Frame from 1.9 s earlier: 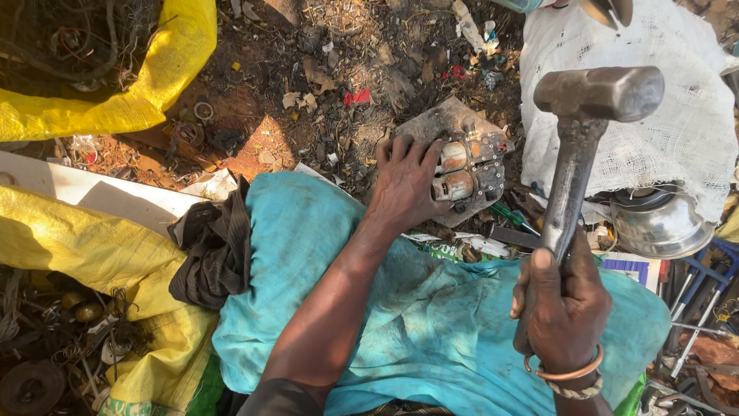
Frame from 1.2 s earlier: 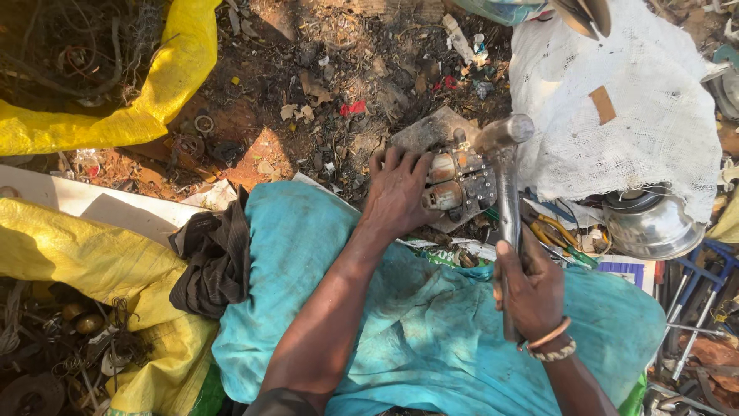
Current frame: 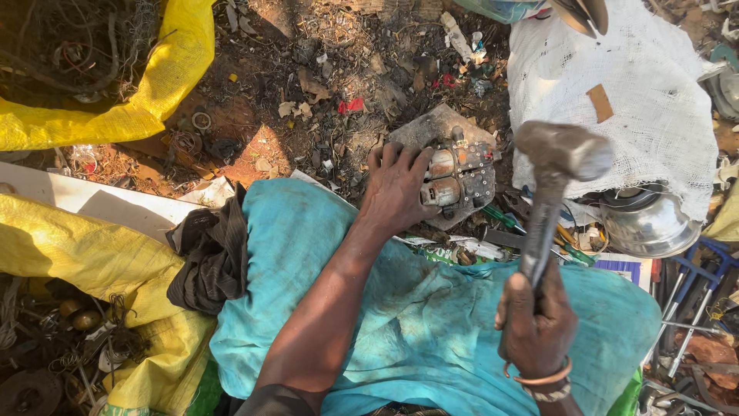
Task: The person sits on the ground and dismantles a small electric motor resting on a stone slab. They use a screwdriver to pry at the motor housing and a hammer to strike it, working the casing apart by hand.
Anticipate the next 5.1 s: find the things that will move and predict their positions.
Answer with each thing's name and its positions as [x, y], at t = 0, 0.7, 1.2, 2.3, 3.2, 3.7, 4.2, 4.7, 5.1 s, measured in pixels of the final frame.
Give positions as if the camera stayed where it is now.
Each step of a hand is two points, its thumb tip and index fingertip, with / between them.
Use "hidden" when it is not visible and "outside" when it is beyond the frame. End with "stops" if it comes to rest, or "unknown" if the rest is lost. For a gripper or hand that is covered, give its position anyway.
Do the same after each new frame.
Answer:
steel-handled hammer: [543, 220] [515, 228] [551, 226] [548, 267] [541, 270] [490, 308] [500, 314] stops
green-handled screwdriver: [510, 222] [510, 222] [510, 222] [510, 222] [510, 222] [510, 222] [517, 221] [576, 185] [626, 204]
left hand: [434, 212]/[430, 150] [432, 212]/[431, 149] [434, 213]/[431, 148] [436, 207]/[431, 143] [441, 217]/[436, 151] [438, 219]/[432, 152] [442, 215]/[432, 153] [448, 186]/[436, 152] [463, 213]/[476, 193]
right hand: [513, 278]/[528, 245] [505, 277]/[518, 245] [529, 285]/[540, 255] [512, 316]/[525, 287] [529, 302]/[524, 284] [493, 340]/[487, 314] [515, 227]/[517, 222] [554, 202]/[563, 183] [668, 198]/[710, 183]

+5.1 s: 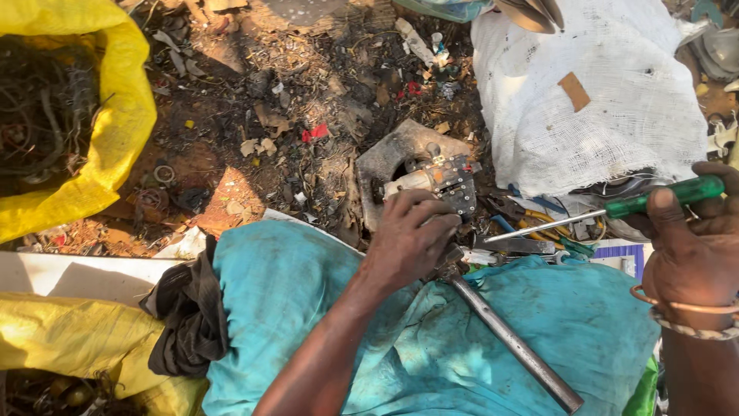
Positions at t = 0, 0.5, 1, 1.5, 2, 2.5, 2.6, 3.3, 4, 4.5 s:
green-handled screwdriver: [610, 210] [531, 212] [526, 211] [548, 210] [562, 215] [554, 233] [555, 235] [549, 224] [543, 230] [532, 221]
left hand: [445, 233]/[454, 211] [434, 235]/[465, 209] [428, 231]/[462, 210] [428, 237]/[428, 165] [425, 224]/[417, 166] [424, 234]/[416, 167] [425, 235]/[416, 166] [424, 232]/[413, 166] stops
right hand: [654, 198]/[698, 175] [561, 218]/[619, 195] [561, 217]/[616, 192] [576, 223]/[595, 211] [569, 228]/[573, 217] [579, 266]/[565, 220] [553, 250]/[571, 235] [563, 232]/[579, 231] [552, 231]/[575, 215] [574, 251]/[560, 218]

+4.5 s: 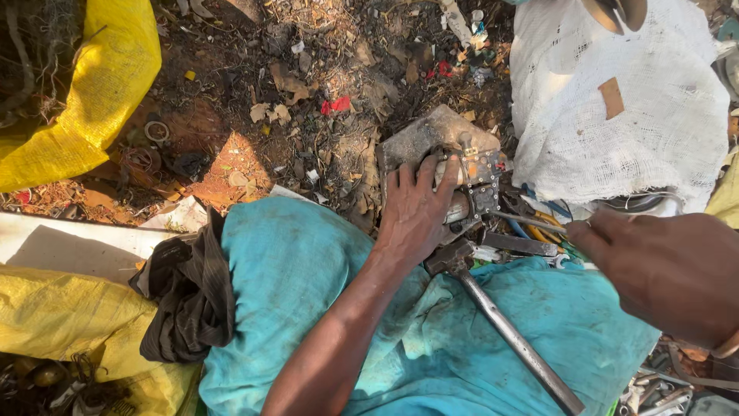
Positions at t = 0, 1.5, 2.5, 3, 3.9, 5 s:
green-handled screwdriver: [572, 232] [576, 235] [576, 223] [585, 220] [587, 245] [585, 232]
right hand: [602, 264]/[589, 229] [601, 254]/[588, 220] [605, 252]/[586, 210] [613, 256]/[589, 215] [591, 254]/[605, 251] [599, 267]/[599, 229]

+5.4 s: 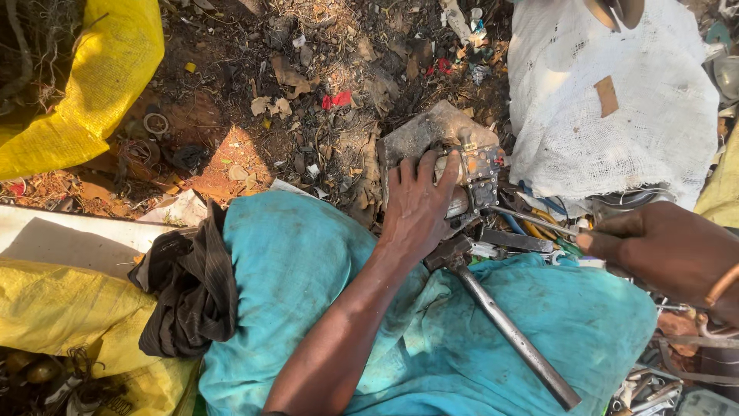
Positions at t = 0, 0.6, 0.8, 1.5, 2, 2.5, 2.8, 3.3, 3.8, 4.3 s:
green-handled screwdriver: [580, 236] [592, 219] [591, 222] [562, 241] [546, 229] [558, 232] [554, 241] [551, 239] [560, 230] [550, 225]
small twin-cylinder metal motor: [462, 181] [462, 181] [462, 181] [439, 180] stops
left hand: [447, 209]/[454, 150] [439, 208]/[452, 149] [439, 220]/[452, 152] [419, 216]/[442, 152] [410, 154]/[406, 137] [419, 162]/[422, 142] stops
right hand: [586, 244]/[604, 249] [607, 255]/[601, 218] [609, 252]/[597, 212] [593, 256]/[587, 240] [567, 250]/[568, 236] [574, 253]/[569, 226] [552, 252]/[556, 237] [556, 244]/[563, 239] [579, 252]/[566, 218] [577, 250]/[561, 213]

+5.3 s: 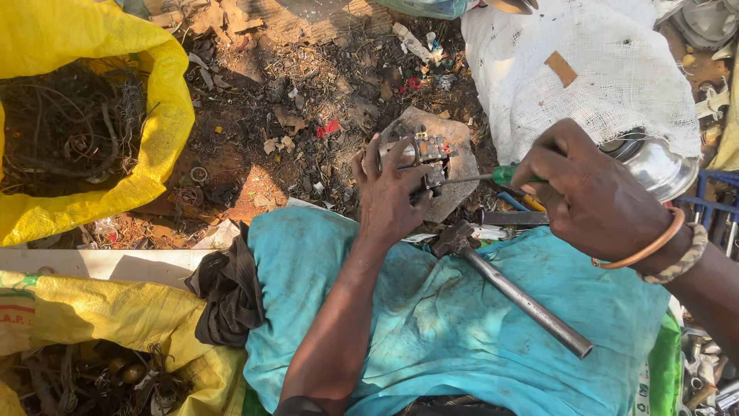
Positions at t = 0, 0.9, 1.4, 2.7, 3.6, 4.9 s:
green-handled screwdriver: [499, 176] [505, 163] [507, 173] [504, 158] [482, 158] [502, 162]
left hand: [429, 198]/[430, 173] [441, 190]/[449, 174] [449, 188]/[439, 180] [426, 191]/[432, 181] [436, 190]/[437, 182] [424, 190]/[433, 176]
right hand: [523, 180]/[527, 169] [511, 151]/[547, 113] [470, 167]/[490, 158] [458, 170]/[471, 151] [517, 152]/[553, 112] [526, 169]/[541, 157]

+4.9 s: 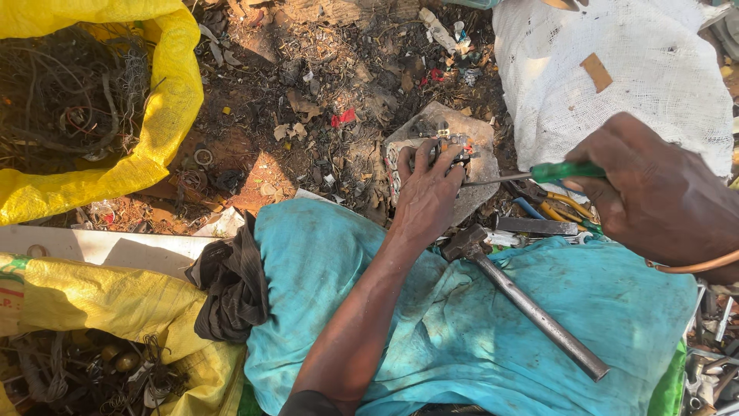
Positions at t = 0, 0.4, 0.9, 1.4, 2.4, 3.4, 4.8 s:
green-handled screwdriver: [536, 173] [536, 172] [540, 165] [531, 157] [510, 142] [534, 148] [563, 143]
left hand: [442, 192]/[453, 178] [447, 187]/[455, 170] [455, 188]/[455, 175] [455, 186]/[456, 177] [596, 252]/[586, 249] [446, 193]/[449, 180] [464, 193]/[464, 177]
right hand: [564, 184]/[580, 171] [565, 182]/[564, 166] [558, 169]/[589, 149] [537, 161]/[560, 108] [486, 158]/[489, 148] [490, 169]/[496, 143] [523, 155]/[532, 146]

